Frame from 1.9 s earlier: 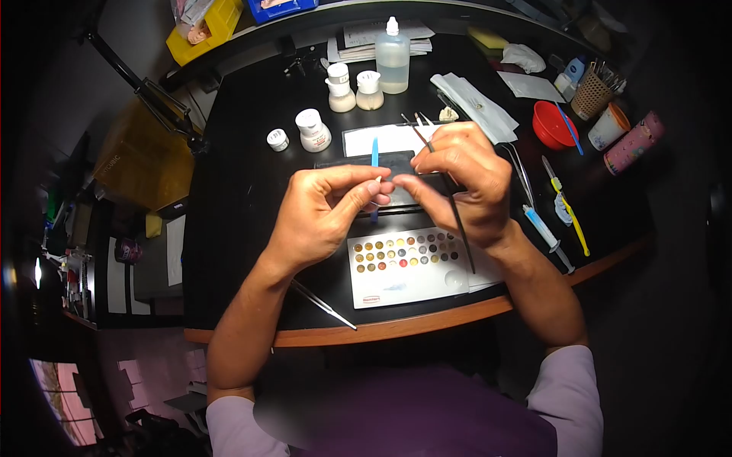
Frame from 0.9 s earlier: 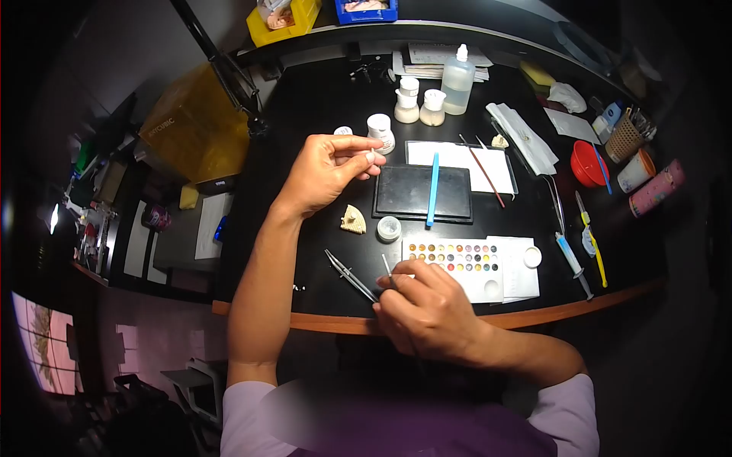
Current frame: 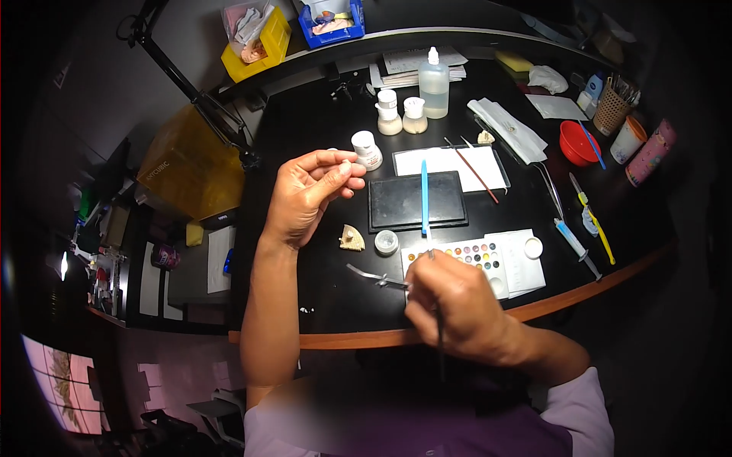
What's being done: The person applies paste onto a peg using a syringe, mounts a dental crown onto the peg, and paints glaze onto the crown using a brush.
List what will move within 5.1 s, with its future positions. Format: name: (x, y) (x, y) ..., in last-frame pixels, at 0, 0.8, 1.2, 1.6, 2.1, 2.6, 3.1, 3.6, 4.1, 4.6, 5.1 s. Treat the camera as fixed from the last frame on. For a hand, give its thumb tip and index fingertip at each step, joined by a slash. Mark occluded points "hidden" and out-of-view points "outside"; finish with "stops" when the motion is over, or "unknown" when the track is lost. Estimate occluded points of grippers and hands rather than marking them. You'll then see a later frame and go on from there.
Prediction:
white dental crown: (347, 162) (393, 178) (394, 181) (402, 187) (404, 190) (406, 190) (405, 191) (406, 192) (407, 192) (408, 193) (404, 184)
curved metal locking tweezers: (395, 283) (436, 190) (439, 193) (445, 195) (446, 197) (447, 201) (447, 203) (447, 204) (447, 203) (447, 203) (437, 200)
thin black paintbrush: (438, 308) (481, 220) (485, 221) (482, 224) (483, 223) (484, 227) stops
left hand: (346, 166)/(355, 156) (386, 178)/(398, 170) (396, 188)/(402, 171) (403, 196)/(408, 174) (405, 203)/(408, 180) stops
right hand: (413, 300)/(425, 294) (440, 195)/(443, 194) (443, 197)/(446, 198) (439, 198)/(450, 202) (439, 199)/(452, 203) (443, 205)/(452, 204) (444, 205)/(452, 204) (443, 207)/(452, 208) (444, 207)/(453, 208) (443, 206)/(453, 211) (441, 204)/(446, 210)

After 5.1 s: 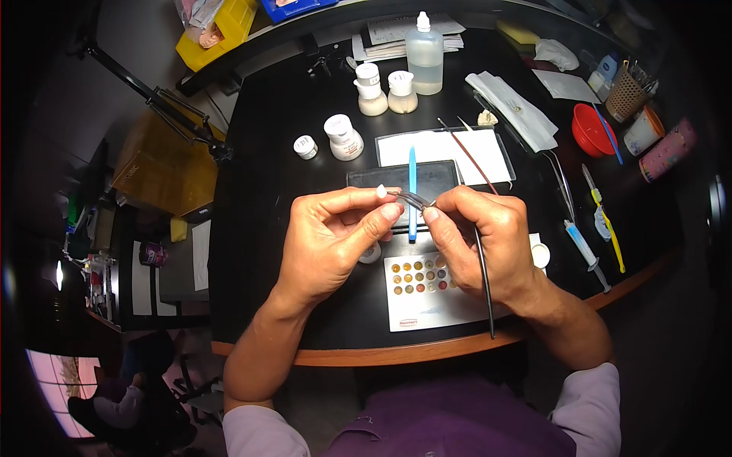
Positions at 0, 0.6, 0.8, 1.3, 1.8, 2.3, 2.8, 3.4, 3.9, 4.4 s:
white dental crown: (381, 191) (342, 163) (345, 163) (307, 156) (357, 218) (363, 237) (350, 275) (361, 285) (374, 284) (379, 285)
curved metal locking tweezers: (426, 206) (383, 237) (374, 237) (313, 196) (333, 249) (344, 264) (332, 300) (343, 307) (358, 302) (364, 303)
thin black paintbrush: (480, 251) (501, 262) (547, 231) (546, 305) (540, 309) (538, 311) (486, 338) (443, 330) (426, 339) (429, 331)
small open translucent glaze jar: (369, 251) (369, 251) (369, 251) (369, 251) (369, 251) (366, 269) (360, 299) (366, 305) stops
left hand: (391, 217)/(397, 196) (364, 191)/(378, 200) (353, 192)/(374, 200) (306, 180)/(321, 188) (356, 270)/(341, 251) (362, 280)/(351, 268) (359, 315)/(333, 309) (357, 313)/(352, 297) (357, 315)/(358, 294) (357, 316)/(363, 295)
right hand: (430, 217)/(436, 223) (443, 209)/(430, 218) (560, 192)/(510, 177) (526, 292)/(532, 282) (518, 294)/(521, 287) (519, 297)/(521, 291) (459, 328)/(445, 305) (401, 330)/(407, 323) (387, 332)/(395, 322) (388, 325)/(398, 320)

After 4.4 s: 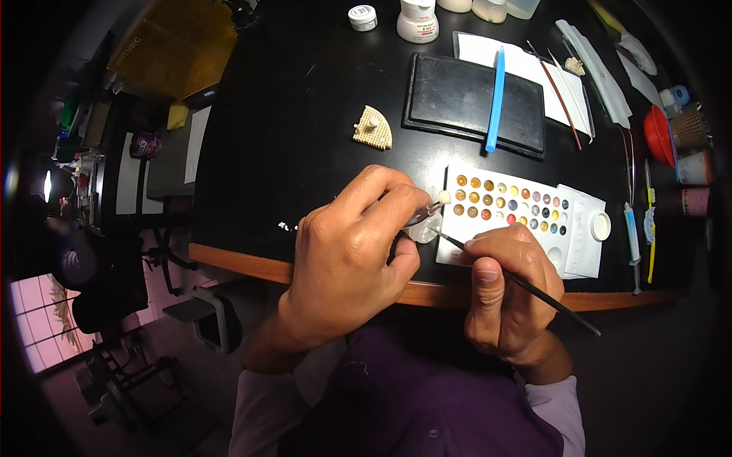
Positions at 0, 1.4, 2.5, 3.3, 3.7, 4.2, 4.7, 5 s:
white dental crown: (444, 197) (411, 178) (399, 169) (419, 183) (436, 188) (443, 192) (506, 167) (525, 155)
curved metal locking tweezers: (416, 217) (382, 207) (373, 210) (390, 217) (406, 220) (416, 222) (453, 190) (453, 175)
thin black paintbrush: (515, 279) (571, 285) (619, 283) (616, 297) (613, 301) (616, 302) (648, 276) (670, 256)
small open translucent glaze jar: (423, 225) (412, 215) stops
left hand: (399, 233)/(421, 205) (392, 229)/(403, 192) (396, 224)/(406, 193) (405, 231)/(427, 197) (414, 235)/(443, 196) (422, 235)/(451, 196) (480, 197)/(501, 163) (509, 190)/(531, 161)
right hand: (459, 257)/(472, 252) (556, 287)/(558, 263) (613, 267)/(599, 271) (612, 289)/(599, 279) (603, 294)/(594, 282) (611, 297)/(597, 285) (649, 280)/(635, 252) (642, 243)/(659, 221)

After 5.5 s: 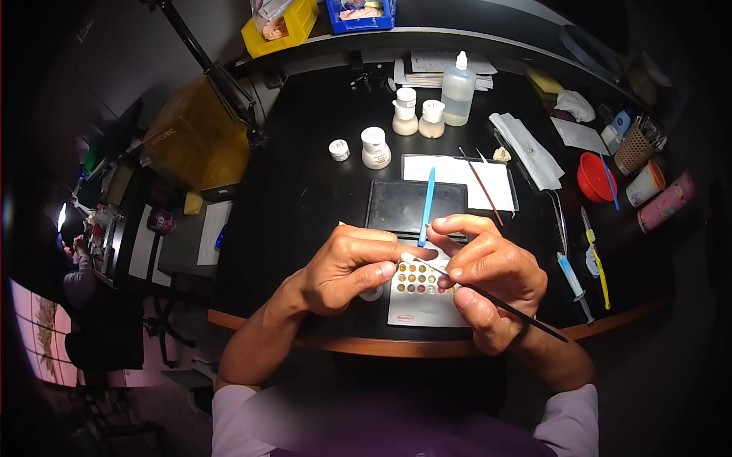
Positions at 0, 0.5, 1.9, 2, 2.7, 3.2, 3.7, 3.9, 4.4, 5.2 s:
white dental crown: (407, 257) (406, 271) (407, 281) stops
thin black paintbrush: (489, 297) (474, 313) (486, 309) (486, 310) (489, 314) (484, 312) (484, 311) (487, 313) (487, 311) (477, 318)
left hand: (393, 269)/(426, 250) (392, 285)/(428, 267) (388, 293)/(425, 278) stops
right hand: (461, 289)/(456, 278) (448, 301)/(451, 294) (456, 297)/(464, 293) (454, 297)/(459, 293) (457, 302)/(461, 298) (452, 299)/(454, 295) (453, 298)/(452, 294) (455, 302)/(457, 298) (454, 299)/(461, 299) (451, 307)/(448, 303)

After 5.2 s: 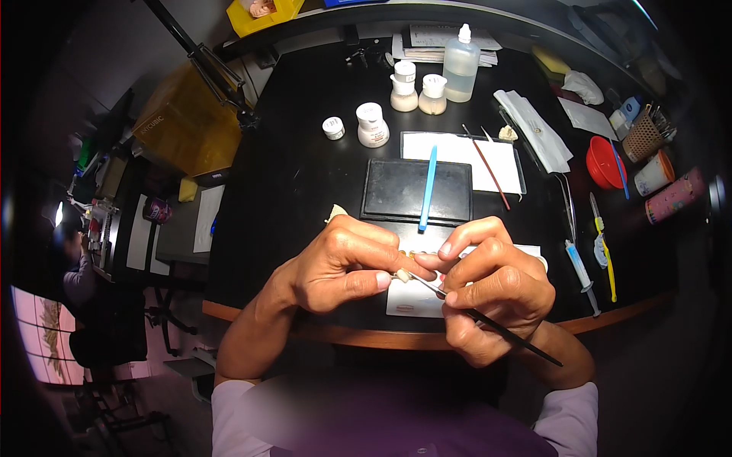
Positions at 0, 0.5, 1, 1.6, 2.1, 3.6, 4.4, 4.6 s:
white dental crown: (403, 275) (402, 277) (403, 277) (395, 275) (379, 281) (384, 282) stops
thin black paintbrush: (483, 318) (488, 320) (491, 318) (535, 307) (542, 334) (538, 326) (542, 331) (544, 332)
left hand: (384, 288)/(426, 270) (385, 289)/(427, 271) (386, 289)/(428, 271) (382, 287)/(417, 267) (372, 291)/(410, 267) stops
right hand: (454, 303)/(451, 301) (459, 307)/(459, 303) (463, 306)/(461, 302) (507, 299)/(511, 291) (518, 323)/(522, 322) (517, 316)/(519, 318) (523, 319)/(524, 320) (523, 321)/(523, 321)

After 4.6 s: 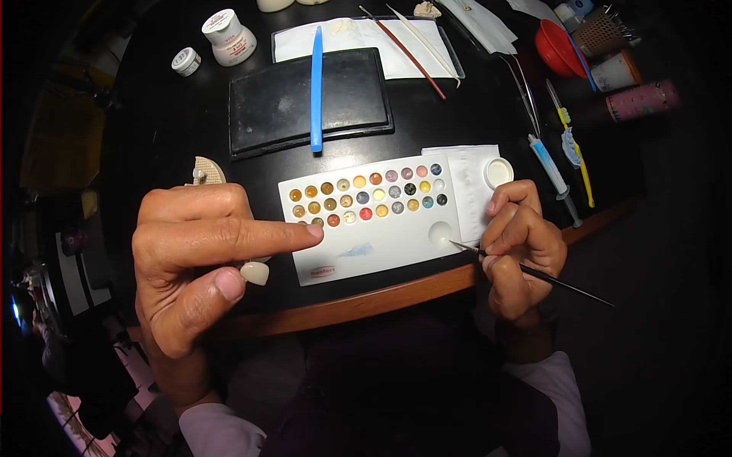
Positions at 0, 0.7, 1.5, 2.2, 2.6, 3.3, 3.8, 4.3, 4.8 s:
white dental crown: (255, 273) (253, 270) (252, 266) (242, 206) (259, 194) (280, 187) (285, 186) (292, 201) (290, 203)
curved metal locking tweezers: hidden hidden hidden (206, 229) (221, 225) (246, 214) (261, 208) (268, 219) (266, 220)
thin black paintbrush: (531, 271) (531, 269) (524, 271) (419, 293) (343, 294) (343, 302) (332, 307) stops
left hand: (237, 302)/(298, 226) (236, 302)/(297, 223) (233, 300)/(295, 222) (216, 267)/(247, 213) (230, 271)/(246, 217) (242, 255)/(244, 220) (234, 252)/(238, 215) (230, 253)/(234, 228) (231, 252)/(232, 230)
right hand: (498, 258)/(498, 258) (496, 260)/(499, 258) (488, 264)/(492, 262) (378, 280)/(383, 275) (297, 279)/(276, 267) (307, 288)/(288, 278) (303, 288)/(284, 280) (299, 285)/(289, 270) (299, 285)/(289, 270)

